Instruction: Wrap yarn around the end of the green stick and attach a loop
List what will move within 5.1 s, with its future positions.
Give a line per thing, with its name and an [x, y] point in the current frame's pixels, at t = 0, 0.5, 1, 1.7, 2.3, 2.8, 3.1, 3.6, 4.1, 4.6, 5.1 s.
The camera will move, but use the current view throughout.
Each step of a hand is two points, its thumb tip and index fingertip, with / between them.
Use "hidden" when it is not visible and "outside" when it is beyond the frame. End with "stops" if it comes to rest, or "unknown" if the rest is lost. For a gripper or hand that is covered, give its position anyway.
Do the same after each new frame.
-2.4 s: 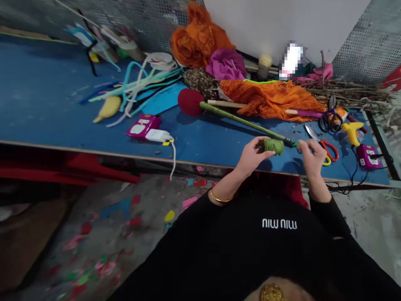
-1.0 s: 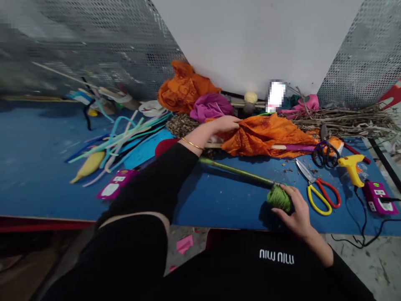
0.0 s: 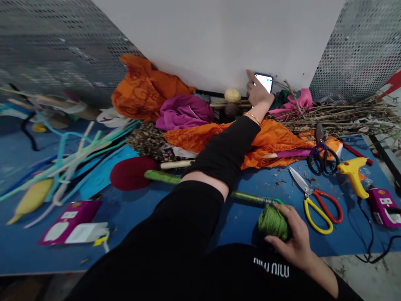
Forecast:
green yarn ball: [274, 222] [273, 223] [275, 217] [280, 209] [283, 208] [283, 206] [283, 207] [236, 181] [235, 182] [233, 183] [230, 179]
smartphone: [262, 89] [262, 90] [255, 84] [181, 92] [195, 96] [190, 100] stops
left hand: [269, 96]/[250, 71] [270, 96]/[249, 73] [265, 88]/[240, 69] [196, 93]/[160, 76] [201, 89]/[177, 78] [167, 113]/[166, 112] [200, 130]/[205, 123] [225, 190]/[241, 176] [237, 193]/[240, 174] [229, 182]/[240, 172] [226, 178]/[236, 168]
right hand: [267, 236]/[274, 206] [265, 238]/[274, 206] [269, 229]/[276, 204] [275, 217]/[281, 198] [278, 216]/[283, 197] [277, 214]/[284, 194] [278, 216]/[288, 194] [237, 196]/[249, 164] [245, 189]/[249, 192] [276, 166]/[282, 159] [341, 149]/[343, 149]

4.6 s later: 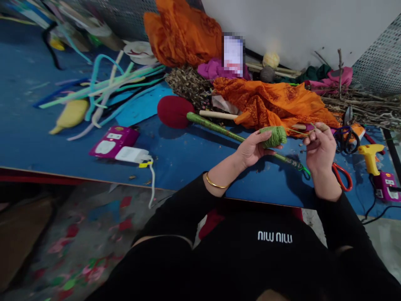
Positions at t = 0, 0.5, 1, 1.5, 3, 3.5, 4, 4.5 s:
green yarn ball: [273, 137] [270, 134] [269, 131] [273, 137] [275, 143] [275, 141] [262, 130] [242, 109]
left hand: [275, 133]/[277, 131] [272, 130]/[275, 127] [270, 129]/[273, 123] [269, 137]/[280, 128] [270, 140]/[282, 133] [274, 139]/[282, 131] [259, 124]/[265, 121] [240, 103]/[245, 99]
right hand: [315, 130]/[318, 127] [369, 130]/[370, 130] [357, 125]/[357, 121] [281, 149]/[285, 156] [275, 158]/[277, 156] [331, 123]/[324, 133] [378, 120]/[364, 127] [362, 120]/[353, 123]

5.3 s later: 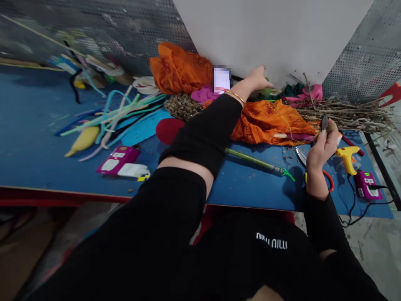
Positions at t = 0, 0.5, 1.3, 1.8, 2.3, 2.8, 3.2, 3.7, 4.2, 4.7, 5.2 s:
green stick with red head: [229, 151] [219, 147] [205, 163] [198, 170] [200, 175] stops
yellow glue gun: [347, 156] [347, 156] [347, 156] [347, 156] [347, 156] [347, 156] [347, 156] [347, 156] [347, 156] [347, 152] [358, 149]
left hand: [274, 81]/[268, 70] [252, 161]/[252, 154] [247, 174]/[247, 167] [248, 176]/[245, 171] [268, 184]/[268, 178] [267, 183]/[266, 187] [264, 175]/[263, 181] [261, 176]/[264, 176] stops
right hand: [324, 133]/[329, 117] [322, 128]/[318, 121] [298, 169]/[297, 168] [293, 180]/[292, 178] [286, 185]/[284, 173] [283, 191]/[280, 186] [289, 175]/[289, 175] [292, 174]/[290, 172] [314, 174]/[314, 168] [341, 165]/[355, 160] [356, 171]/[368, 152]

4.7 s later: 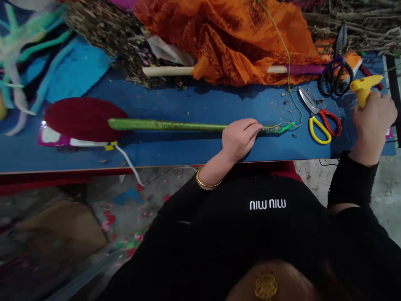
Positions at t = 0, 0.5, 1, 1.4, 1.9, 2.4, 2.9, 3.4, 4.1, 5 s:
yellow glue gun: [365, 87] [382, 80] [320, 143] [286, 151] [281, 150] stops
right hand: [352, 107]/[371, 99] [369, 112]/[392, 85] [303, 151]/[310, 138] [277, 161]/[287, 152] [275, 156]/[285, 152] [274, 155]/[284, 152] [278, 153]/[287, 153] stops

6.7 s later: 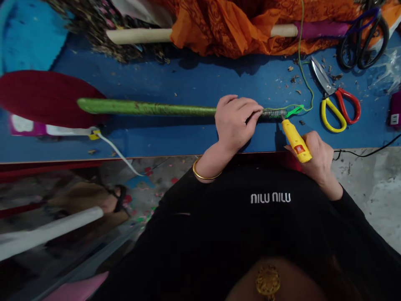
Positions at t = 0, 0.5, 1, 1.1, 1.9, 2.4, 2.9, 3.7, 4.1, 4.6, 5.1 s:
yellow glue gun: [296, 140] [301, 141] [297, 142] [297, 141] outside [391, 73] stops
left hand: [259, 110]/[262, 112] [260, 109]/[261, 112] [261, 109]/[262, 112] [260, 109]/[262, 111] [261, 110]/[263, 113] [263, 109]/[264, 112] [264, 109]/[264, 113] [267, 107]/[266, 112] [268, 110]/[267, 115] [266, 113]/[264, 119] [263, 115]/[264, 120]
right hand: [288, 142]/[300, 144] [290, 145]/[305, 146] [288, 145]/[302, 144] [286, 143]/[300, 143] [369, 110]/[387, 92] [346, 83]/[354, 69] [291, 102]/[289, 104] [302, 95]/[290, 95] [285, 110]/[284, 113] [287, 115]/[287, 116] [284, 116]/[288, 117]

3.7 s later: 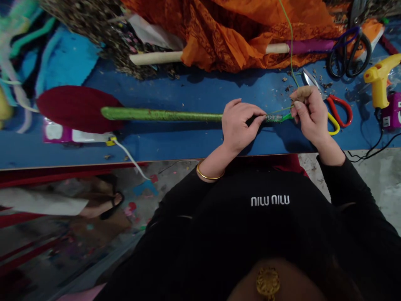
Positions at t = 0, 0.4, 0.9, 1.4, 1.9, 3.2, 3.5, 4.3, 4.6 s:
left hand: [263, 113]/[263, 118] [264, 116]/[264, 120] [263, 119]/[262, 124] [260, 121]/[261, 124] [268, 122]/[262, 115] [269, 119]/[266, 110] [268, 117]/[264, 110] [266, 117]/[266, 107] [262, 118]/[264, 108]
right hand: [293, 101]/[284, 101] [280, 115]/[280, 118] [282, 119]/[283, 121] stops

